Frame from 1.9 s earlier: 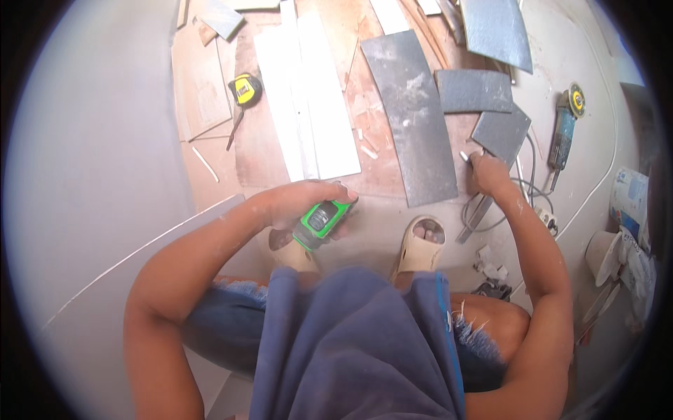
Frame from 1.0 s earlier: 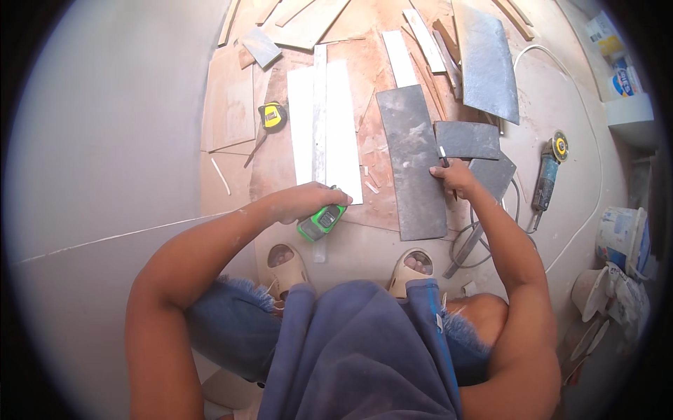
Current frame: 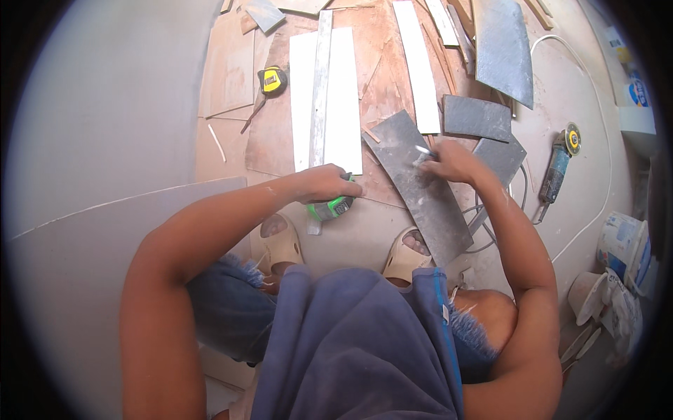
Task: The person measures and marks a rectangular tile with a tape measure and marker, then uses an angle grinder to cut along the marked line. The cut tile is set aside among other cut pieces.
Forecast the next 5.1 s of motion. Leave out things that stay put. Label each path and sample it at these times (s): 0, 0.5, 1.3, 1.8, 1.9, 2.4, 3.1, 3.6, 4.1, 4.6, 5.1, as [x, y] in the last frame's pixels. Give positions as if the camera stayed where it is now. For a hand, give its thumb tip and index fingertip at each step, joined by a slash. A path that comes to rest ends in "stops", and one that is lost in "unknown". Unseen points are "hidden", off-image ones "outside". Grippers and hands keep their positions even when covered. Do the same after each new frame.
green tape measure: [331, 206] [342, 199] [311, 200] [315, 201] [313, 201] [310, 201] [308, 200] [308, 200] [308, 200] [309, 201] [324, 214]
black marker with white end: [429, 153] [400, 128] [397, 105] [413, 80] [422, 84] [426, 78] [382, 112] [380, 115] [380, 115] [387, 108] [454, 169]
left hand: [361, 194]/[346, 193] [369, 177]/[348, 179] [335, 175]/[312, 182] [338, 175]/[317, 183] [334, 174]/[312, 180] [331, 173]/[309, 182] [330, 173]/[308, 182] [328, 173]/[308, 183] [328, 173]/[308, 183] [331, 175]/[311, 183] [350, 201]/[336, 202]
right hand: [422, 173]/[434, 166] [388, 148]/[393, 151] [394, 114]/[399, 108] [402, 72]/[400, 78] [413, 72]/[409, 76] [417, 73]/[422, 80] [370, 125]/[370, 127] [367, 127]/[369, 130] [367, 127]/[369, 131] [371, 112]/[373, 120] [453, 180]/[457, 186]

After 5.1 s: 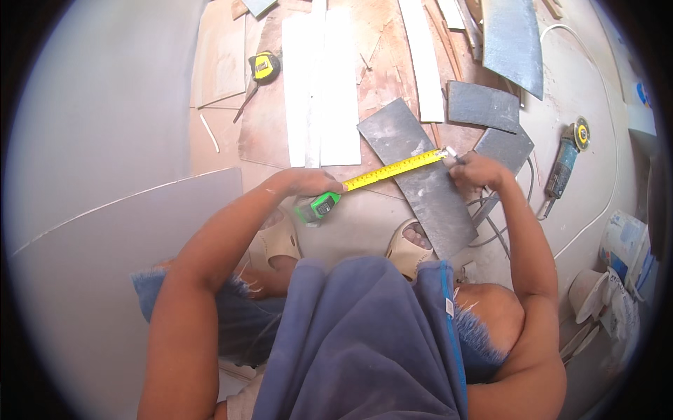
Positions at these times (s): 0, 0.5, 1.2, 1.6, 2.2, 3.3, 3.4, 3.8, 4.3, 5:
green tape measure: [320, 206] [315, 193] [341, 193] [345, 196] [349, 199] [349, 199] [349, 199] [351, 203] [352, 207] [331, 213]
black marker with white end: [456, 159] [464, 160] [490, 116] [487, 94] [434, 125] [430, 127] [430, 127] [431, 127] [470, 89] [471, 115]
long dark grey tile: [421, 175] [420, 172] [429, 135] stops
left hand: [346, 192]/[333, 192] [343, 174]/[332, 182] [368, 172]/[348, 174] [369, 171]/[343, 177] [367, 170]/[344, 177] [368, 170]/[343, 178] [368, 171]/[344, 179] [371, 175]/[345, 184] [385, 194]/[358, 188] [333, 128]/[310, 106]
right hand: [455, 170]/[460, 176] [450, 173]/[453, 173] [475, 114]/[474, 132] [481, 83]/[470, 98] [415, 134]/[418, 137] [414, 138]/[416, 138] [414, 138]/[416, 138] [415, 140]/[417, 140] [453, 82]/[446, 94] [456, 118]/[463, 124]

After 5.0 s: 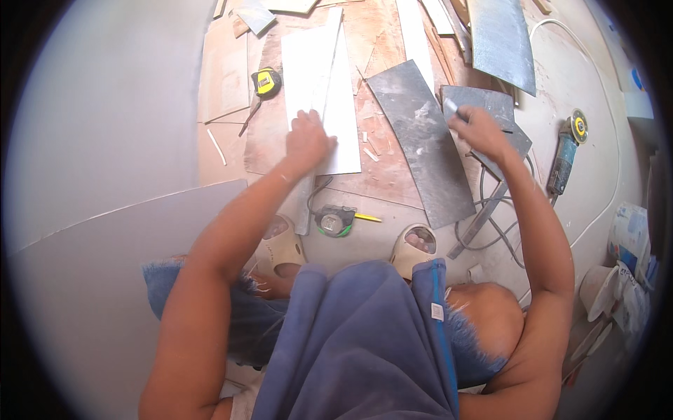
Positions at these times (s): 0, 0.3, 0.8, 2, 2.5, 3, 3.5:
black marker with white end: [465, 117] [435, 197] [419, 211] stops
long metal straightedge: [317, 115] [319, 109] [365, 109] stops
left hand: [333, 139]/[310, 119] [324, 123]/[300, 121] [378, 112]/[356, 121] [376, 119]/[370, 124] stops
right hand: [450, 120]/[457, 127] [421, 199]/[426, 198] [406, 215]/[424, 196] [407, 219]/[425, 207] stops

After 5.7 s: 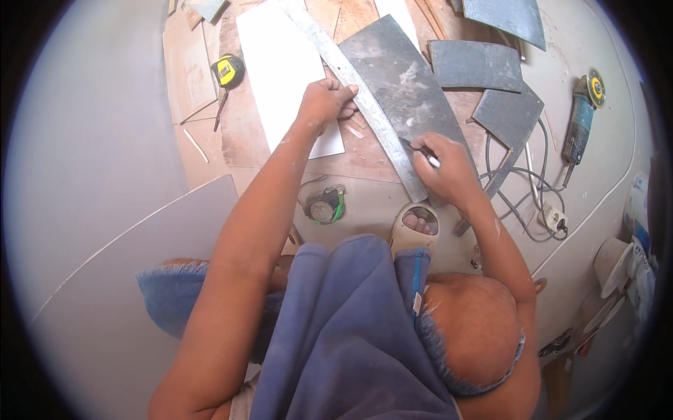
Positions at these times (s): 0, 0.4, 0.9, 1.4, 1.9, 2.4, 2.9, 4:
green tape measure: [325, 207] [325, 207] [325, 207] [325, 207] [325, 207] [331, 199] [366, 185] [307, 113]
black marker with white end: [423, 152] [463, 153] [465, 109] [455, 171] [384, 178] [390, 188] [413, 178] [521, 107]
long dark grey tile: [411, 100] [410, 101] [419, 105] [438, 110] [392, 114] [387, 120] stops
long metal straightedge: [355, 86] [308, 91] [263, 91] [254, 91] [252, 85] stops
left hand: [356, 89]/[351, 96] [301, 83]/[302, 88] [255, 101]/[256, 103] [246, 101]/[240, 101] [324, 222]/[304, 181] [331, 221]/[316, 187] [367, 207]/[362, 165] [321, 112]/[298, 120]
right hand: [419, 151]/[418, 143] [450, 139]/[460, 136] [441, 114]/[449, 117] [448, 136]/[455, 148] [384, 135]/[383, 146] [360, 174]/[362, 177] [382, 167]/[380, 165] [532, 82]/[522, 76]

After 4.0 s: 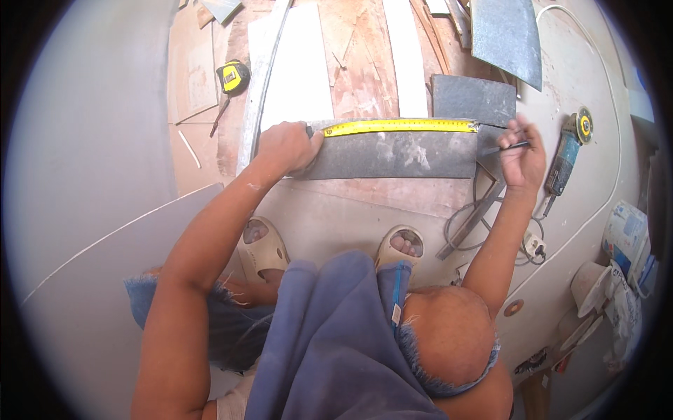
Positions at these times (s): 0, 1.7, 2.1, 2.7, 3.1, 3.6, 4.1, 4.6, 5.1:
green tape measure: [309, 134] [307, 136] [309, 133] [309, 180] [312, 185] [312, 196] [309, 204] stops
black marker with white end: [512, 146] [420, 117] [423, 112] [513, 183] [513, 182] [467, 173] [419, 167] stops
left hand: [321, 133]/[297, 138] [322, 136]/[300, 140] [322, 134]/[301, 137] [320, 179]/[303, 173] [319, 184]/[304, 178] [324, 185]/[307, 181] [324, 184]/[306, 184] stops
right hand: [525, 123]/[516, 117] [403, 118]/[406, 119] [407, 110]/[408, 112] [511, 168]/[509, 164] [513, 168]/[510, 163] [448, 161]/[444, 157] [398, 170]/[399, 168] stops

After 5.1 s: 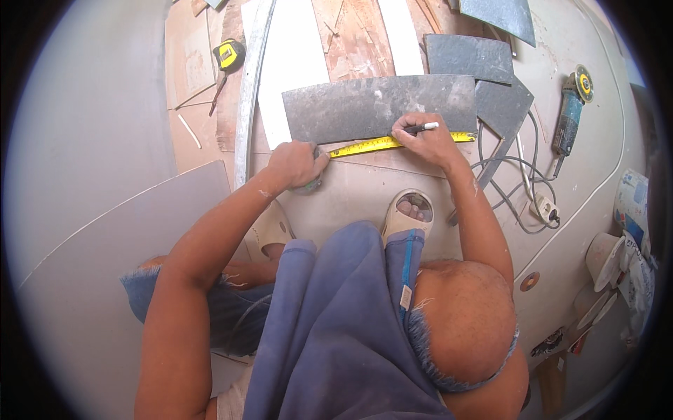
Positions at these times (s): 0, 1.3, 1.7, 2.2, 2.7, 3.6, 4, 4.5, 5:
green tape measure: [309, 176] [309, 177] [309, 163] [245, 126] [197, 100] stops
black marker with white end: [416, 128] [425, 122] [492, 143] [424, 144] [373, 167] [398, 158] [398, 159] [399, 158] [417, 136]
long metal straightedge: [248, 79] [248, 79] [248, 79] [248, 79] [263, 70] [366, 78] [366, 79] [367, 81] [370, 82]
left hand: [327, 156]/[307, 158] [328, 156]/[308, 157] [335, 144]/[313, 141] [238, 101]/[216, 96] [270, 92]/[247, 95] [372, 130]/[365, 66] [372, 133]/[364, 67] stops
right hand: [398, 133]/[399, 132] [405, 125]/[405, 124] [477, 124]/[463, 135] [404, 145]/[401, 158] [358, 174]/[368, 178] [381, 167]/[389, 169] [381, 166]/[390, 171] [383, 167]/[391, 171] [402, 146]/[400, 152]

